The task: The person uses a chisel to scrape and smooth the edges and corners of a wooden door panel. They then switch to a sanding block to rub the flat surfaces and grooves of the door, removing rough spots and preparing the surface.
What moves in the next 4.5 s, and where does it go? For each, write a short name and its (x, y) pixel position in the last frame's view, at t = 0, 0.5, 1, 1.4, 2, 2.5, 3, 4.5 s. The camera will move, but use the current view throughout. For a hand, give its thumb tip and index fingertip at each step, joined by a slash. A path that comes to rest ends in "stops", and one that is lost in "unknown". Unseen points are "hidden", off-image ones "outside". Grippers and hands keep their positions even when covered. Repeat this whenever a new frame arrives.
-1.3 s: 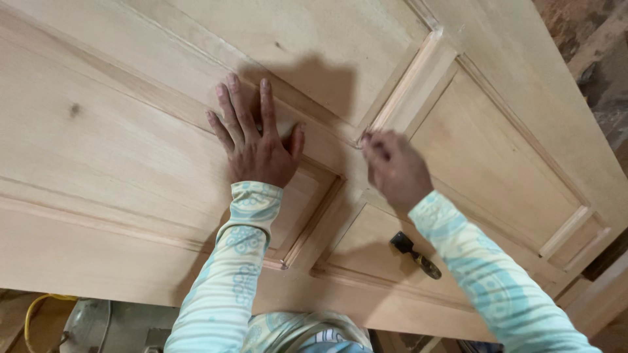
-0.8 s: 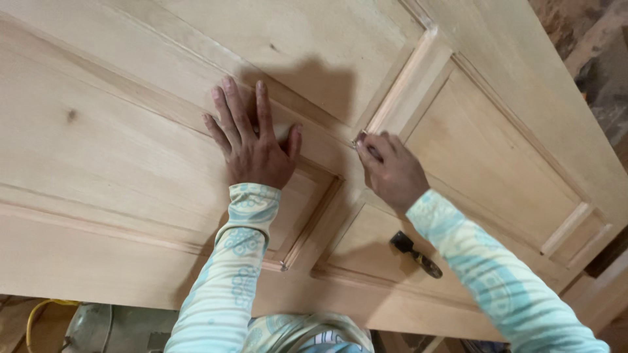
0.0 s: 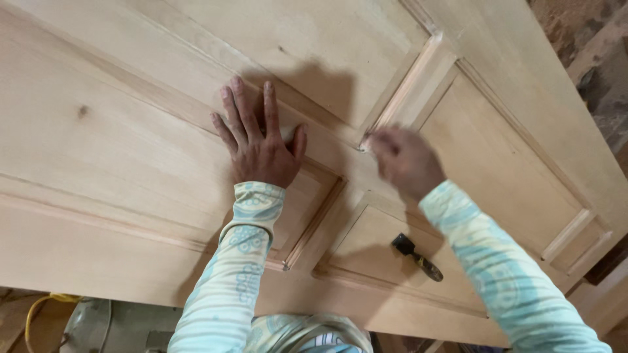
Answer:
reddish-brown folded sandpaper: (371, 141) (502, 86) (354, 237) stops
chisel scraper with black and yellow handle: (417, 258) (417, 258) (424, 288) (425, 303) (541, 164) (532, 124) (532, 126) (403, 335)
left hand: (303, 124)/(264, 81) (302, 120)/(262, 77) (329, 126)/(301, 79) (335, 127)/(305, 77) (329, 110)/(302, 57) (328, 104)/(301, 52) (329, 99)/(301, 45) (318, 105)/(294, 34)
right hand: (370, 146)/(368, 146) (510, 90)/(492, 93) (412, 264)/(424, 254) (397, 269)/(411, 262) (441, 135)/(473, 113) (433, 115)/(470, 101) (432, 109)/(467, 93) (353, 285)/(372, 273)

